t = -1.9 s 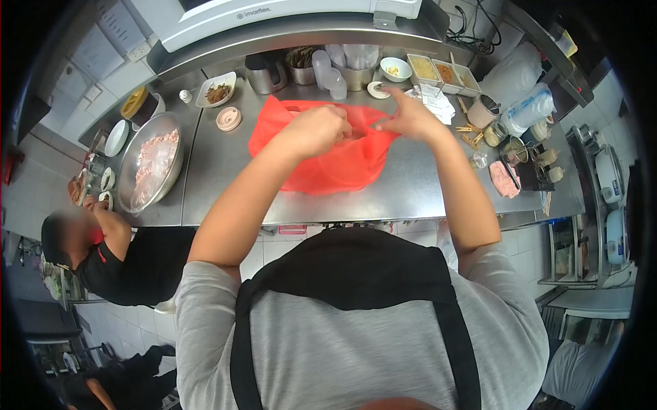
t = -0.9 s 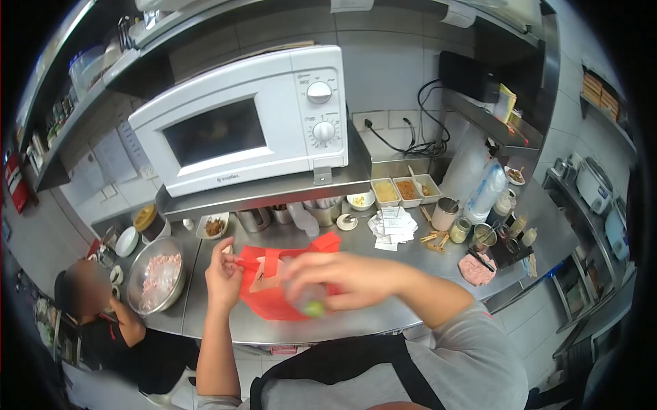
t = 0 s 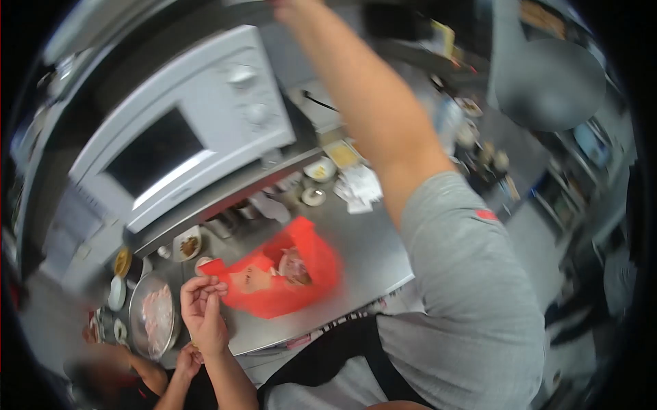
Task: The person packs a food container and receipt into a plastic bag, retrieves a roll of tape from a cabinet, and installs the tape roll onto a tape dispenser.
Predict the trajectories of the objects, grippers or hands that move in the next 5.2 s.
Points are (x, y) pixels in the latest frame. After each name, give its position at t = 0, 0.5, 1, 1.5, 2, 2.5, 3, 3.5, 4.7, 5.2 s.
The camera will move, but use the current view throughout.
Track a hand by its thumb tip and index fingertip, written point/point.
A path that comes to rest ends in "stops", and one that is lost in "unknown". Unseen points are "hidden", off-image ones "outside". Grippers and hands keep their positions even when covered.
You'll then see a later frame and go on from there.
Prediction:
red plastic bag: (282, 277) (262, 281) (262, 281) (262, 281) (262, 281) (262, 281) (286, 276) (277, 271) stops
white paper receipt: (318, 84) (385, 226) (470, 196) (474, 201) (509, 187) (468, 173) (262, 284) (267, 277) (261, 278) (262, 283)
left hand: (215, 294)/(205, 279) (358, 238)/(340, 218) (428, 245)/(404, 236) (434, 242)/(434, 238) (477, 233)/(470, 225) (447, 250)/(446, 244) (266, 314)/(256, 311) (243, 317)/(214, 292) (222, 307)/(220, 293) (221, 309)/(217, 294)
right hand: outside (488, 86)/(485, 79) (504, 123)/(503, 123) (509, 140)/(505, 141) (497, 110)/(494, 109) (478, 171)/(476, 172) (253, 262)/(234, 270) (266, 273)/(260, 278) (269, 273)/(263, 270) (272, 284)/(261, 274)

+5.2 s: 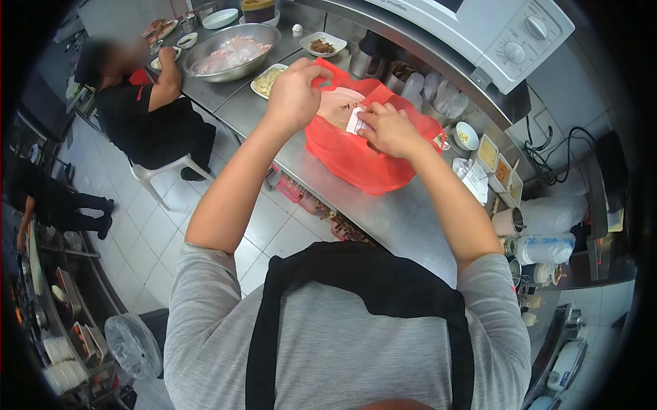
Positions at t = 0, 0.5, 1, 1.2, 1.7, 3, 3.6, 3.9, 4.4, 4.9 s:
red plastic bag: (368, 138) (367, 133) (375, 147) (447, 181) (577, 332) (538, 339) (562, 289) (568, 287) stops
white paper receipt: (358, 121) (382, 126) (384, 142) (486, 183) hidden hidden hidden hidden hidden hidden
left hand: (313, 88)/(328, 76) (335, 59)/(338, 43) (333, 85)/(332, 54) (290, 125)/(288, 104) (418, 224)/(424, 215) (472, 302)/(469, 295) (470, 303)/(471, 297) (470, 304)/(468, 298) (482, 321)/(478, 311) (381, 344)/(365, 336)
right hand: (362, 131)/(363, 117) (438, 129)/(436, 117) (401, 118)/(395, 86) (530, 165)/(538, 129) unknown

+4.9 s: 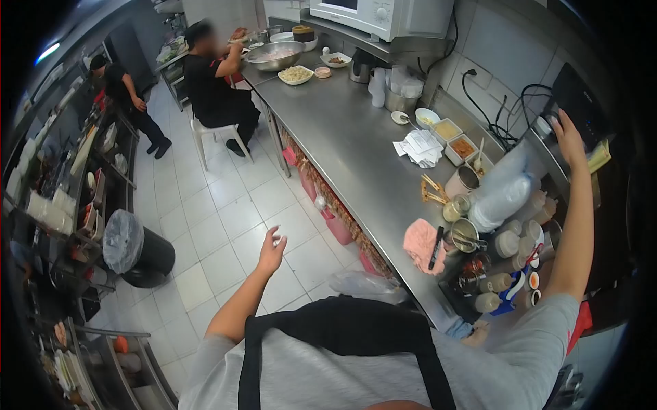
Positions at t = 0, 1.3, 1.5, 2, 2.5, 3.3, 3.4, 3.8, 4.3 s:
white plate of fried rice: (296, 75) (302, 76) (323, 92) (379, 170) (386, 172) (394, 173) stops
pink cloth: (424, 245) (424, 245) (424, 245) (424, 245) (424, 245) (427, 244) (427, 248) (381, 223) (386, 246)
left hand: (285, 239)/(277, 229) (294, 84)/(298, 84) (306, 93)/(309, 97) (372, 146)/(376, 154) (372, 155)/(380, 147) (359, 152)/(366, 168) (361, 157)/(363, 169) (381, 180)/(389, 215) (379, 219)/(385, 241)
right hand: (555, 117)/(563, 105) (400, 182)/(405, 182) (387, 176)/(391, 175) (413, 177)/(408, 179) (392, 185)/(411, 179) (402, 234)/(417, 226) (408, 240)/(417, 235) (371, 199)/(388, 195) (411, 229)/(415, 227)

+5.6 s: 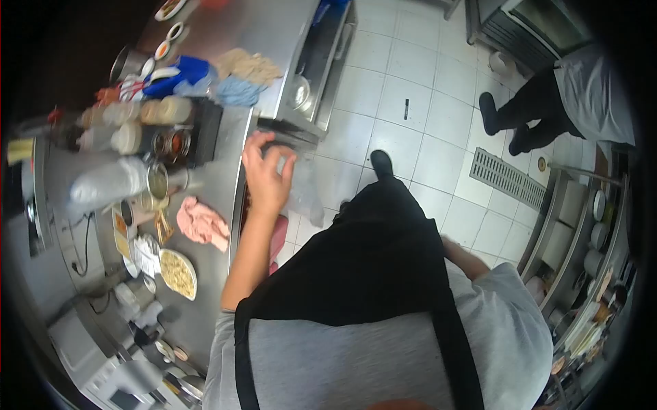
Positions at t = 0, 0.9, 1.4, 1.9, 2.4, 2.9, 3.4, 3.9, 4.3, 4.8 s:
black marker pen: (407, 109) (407, 109) (390, 109) (354, 55) (195, 195) hidden hidden hidden hidden hidden
left hand: (293, 159)/(287, 151) (245, 82)/(231, 84) (285, 60)/(272, 32) (322, 79)/(292, 60) (301, 255)/(293, 259) (266, 265)/(264, 261) (257, 257)/(257, 254) (259, 271)/(260, 269) (266, 267)/(266, 262) (257, 262)/(256, 258)
right hand: (426, 246)/(431, 245) (396, 108)/(404, 108) (384, 120)/(391, 113) (363, 86)/(349, 62) (213, 199)/(197, 203) (204, 214)/(188, 208) (204, 211)/(189, 204) stops

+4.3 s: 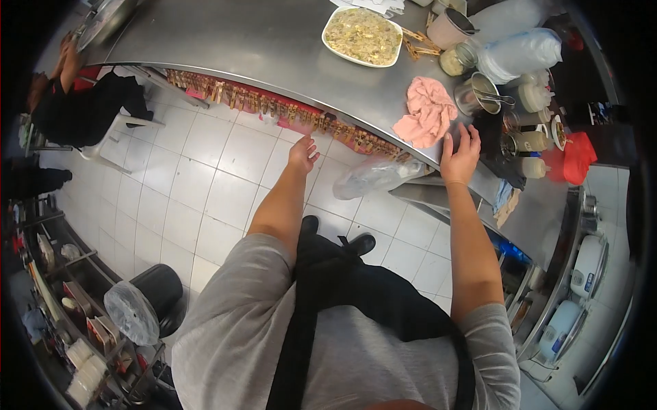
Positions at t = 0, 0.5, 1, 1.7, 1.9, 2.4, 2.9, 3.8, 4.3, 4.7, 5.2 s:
wooden clothespin: hidden hidden (325, 129) (289, 85) (352, 57) (355, 57) stops
small white sauce dish: hidden hidden hidden hidden hidden (534, 95) (534, 95) (550, 128) (546, 132) stops
squeeze bottle of brown sauce: hidden hidden hidden hidden hidden (535, 116) (535, 116) (535, 116) (545, 118) (570, 146) (545, 147)
left hand: (308, 138)/(310, 136) (314, 127)/(317, 125) (321, 124)/(325, 121) (279, 92)/(277, 81) (342, 58)/(344, 51) (413, 117)/(425, 89) (414, 95)/(400, 77) (409, 94)/(396, 75) stops
right hand: (448, 135)/(461, 125) (448, 135)/(459, 124) (447, 136)/(458, 125) (447, 137)/(459, 127) (447, 138)/(460, 128) (469, 192)/(487, 172) (550, 117)/(550, 115) (549, 125)/(554, 122) (541, 120)/(547, 113) (565, 149)/(568, 146) (544, 155)/(550, 149)

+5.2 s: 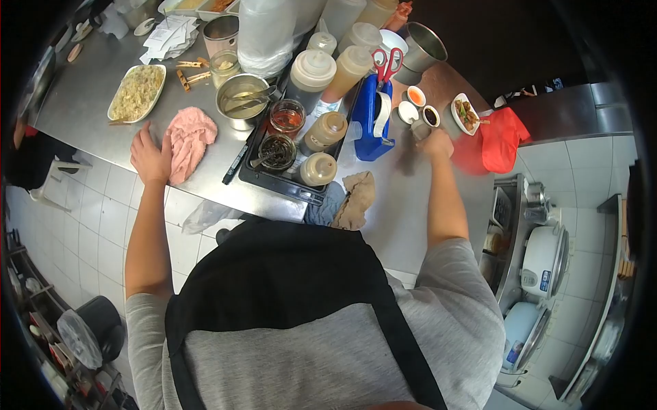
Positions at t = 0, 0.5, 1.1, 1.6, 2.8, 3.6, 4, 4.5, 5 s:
squeeze bottle of brown sauce: (423, 133) (423, 130) (425, 146) (400, 86) hidden hidden hidden (353, 108) (353, 108)
right hand: (420, 145)/(432, 135) (426, 140)/(434, 131) (419, 139)/(427, 133) (401, 93)/(418, 72) (258, 346)/(264, 341) (264, 342)/(264, 334) (260, 337)/(262, 327) (282, 292)/(290, 284) (310, 217)/(320, 209)

